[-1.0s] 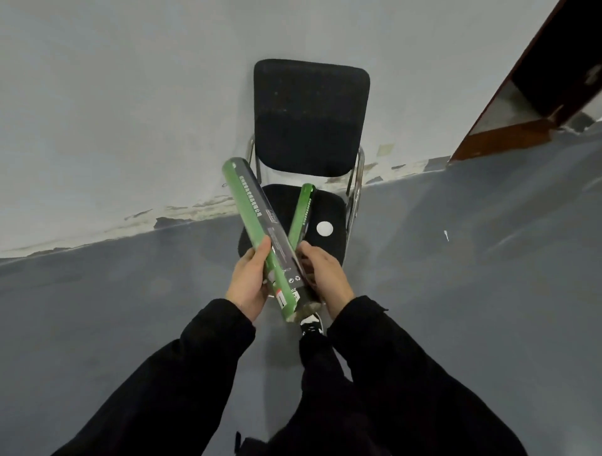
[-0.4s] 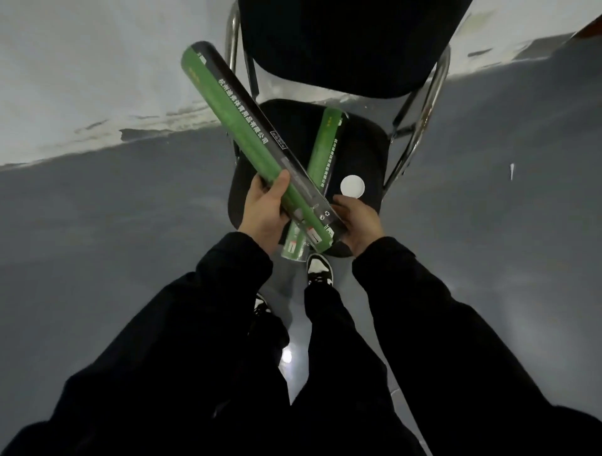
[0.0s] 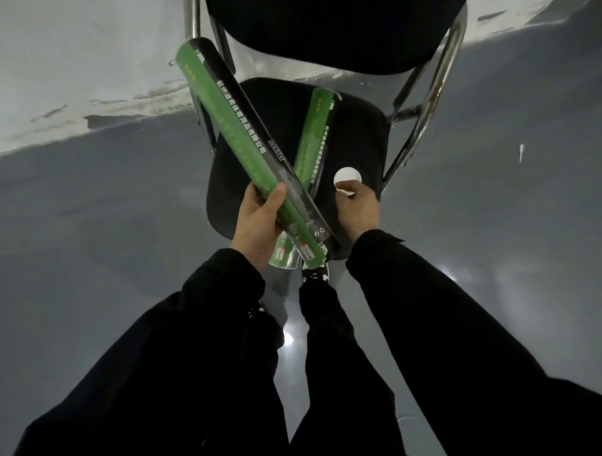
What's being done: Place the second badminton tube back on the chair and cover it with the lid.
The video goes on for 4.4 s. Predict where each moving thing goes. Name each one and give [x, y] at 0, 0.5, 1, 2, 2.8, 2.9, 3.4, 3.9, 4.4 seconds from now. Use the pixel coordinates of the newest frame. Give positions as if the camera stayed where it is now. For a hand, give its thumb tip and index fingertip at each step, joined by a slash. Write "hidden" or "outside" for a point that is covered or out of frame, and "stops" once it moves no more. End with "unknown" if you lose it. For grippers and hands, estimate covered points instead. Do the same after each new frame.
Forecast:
green and black badminton tube: [258, 153] [240, 154] [205, 117] [227, 131] [258, 112] [250, 114] [238, 107] [229, 105] [233, 113]
round white tube lid: [347, 180] [340, 187] [357, 206] [355, 180] [392, 167] [385, 164] [375, 155] [377, 156] [363, 157]
left hand: [284, 191]/[279, 183] [265, 193]/[261, 185] [246, 140]/[246, 140] [236, 136]/[256, 145] [263, 111]/[292, 122] [257, 115]/[287, 125] [251, 108]/[277, 123] [249, 110]/[270, 122] [241, 111]/[267, 123]
right hand: [341, 194]/[337, 186] [332, 195]/[343, 175] [360, 201]/[373, 188] [329, 195]/[370, 154] [388, 163]/[406, 120] [385, 160]/[399, 112] [360, 152]/[384, 99] [357, 149]/[384, 98] [335, 177]/[378, 101]

